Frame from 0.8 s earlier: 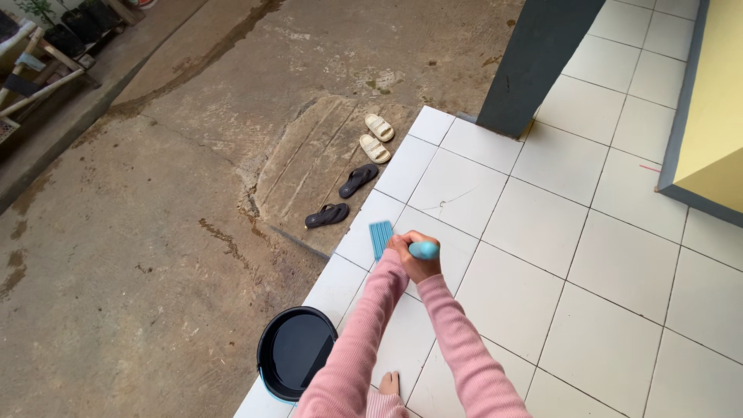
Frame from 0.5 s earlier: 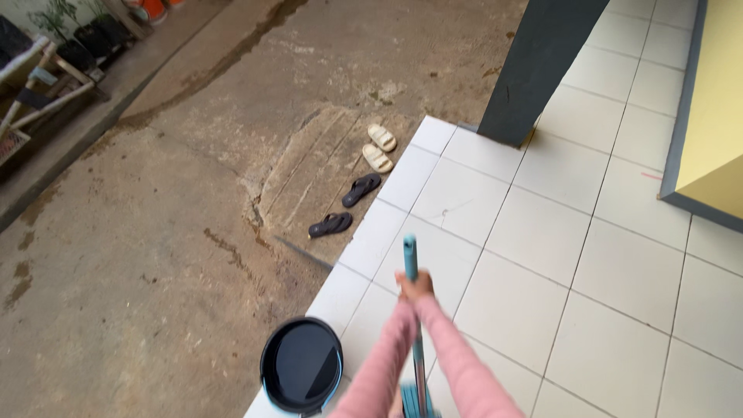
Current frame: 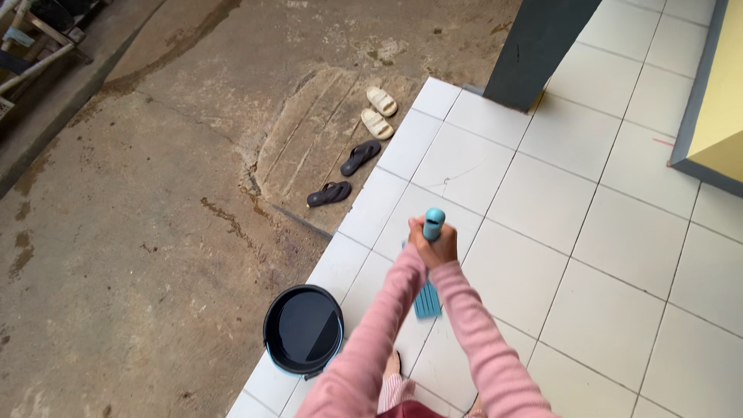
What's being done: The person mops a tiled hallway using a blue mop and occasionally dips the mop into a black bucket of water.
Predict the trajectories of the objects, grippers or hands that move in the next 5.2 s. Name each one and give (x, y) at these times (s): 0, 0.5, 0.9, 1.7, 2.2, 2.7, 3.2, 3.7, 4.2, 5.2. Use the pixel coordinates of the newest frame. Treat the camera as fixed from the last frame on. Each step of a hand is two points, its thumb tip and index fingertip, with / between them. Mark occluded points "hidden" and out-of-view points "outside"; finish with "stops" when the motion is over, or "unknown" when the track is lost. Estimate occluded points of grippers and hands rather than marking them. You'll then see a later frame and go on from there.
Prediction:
blue flat mop: (430, 250) (395, 214) (398, 234) (395, 237) (394, 238) (388, 246) (378, 303) (385, 368) (393, 384) (374, 348)
left hand: (437, 237)/(433, 235) (410, 206)/(412, 203) (411, 238)/(406, 234) (409, 239)/(405, 239) (412, 239)/(408, 236) (402, 244)/(397, 244) (396, 268)/(396, 259) (398, 307)/(388, 291) (380, 324)/(358, 313) (377, 318)/(373, 334)
right hand: (412, 221)/(416, 226) (385, 207)/(392, 195) (391, 233)/(393, 234) (388, 243)/(388, 245) (388, 244)/(387, 246) (379, 256)/(377, 254) (350, 313)/(351, 316) outside outside (406, 392)/(416, 399)

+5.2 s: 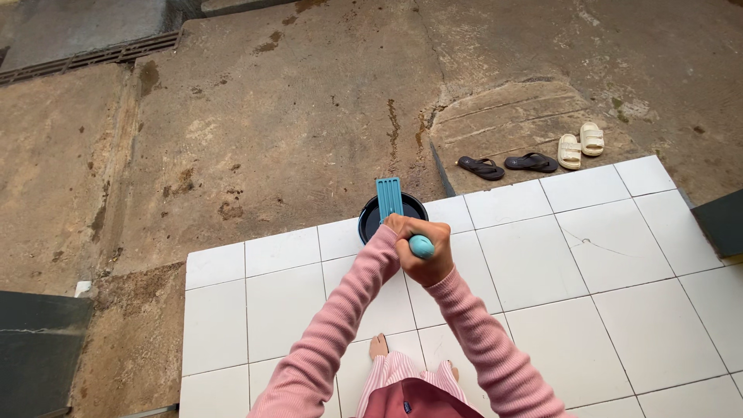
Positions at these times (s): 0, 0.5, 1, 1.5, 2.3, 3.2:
blue flat mop: (403, 228) (408, 231) (424, 230) (406, 212) (410, 208) (348, 247)
left hand: (415, 235)/(403, 239) (429, 241)/(419, 243) (452, 229)/(441, 237) (423, 212)/(416, 206) (433, 212)/(426, 203) (369, 239)/(363, 242)
right hand: (406, 238)/(408, 246) (418, 247)/(418, 254) (439, 229)/(441, 240) (402, 205)/(404, 210) (405, 199)/(404, 205) (350, 249)/(340, 188)

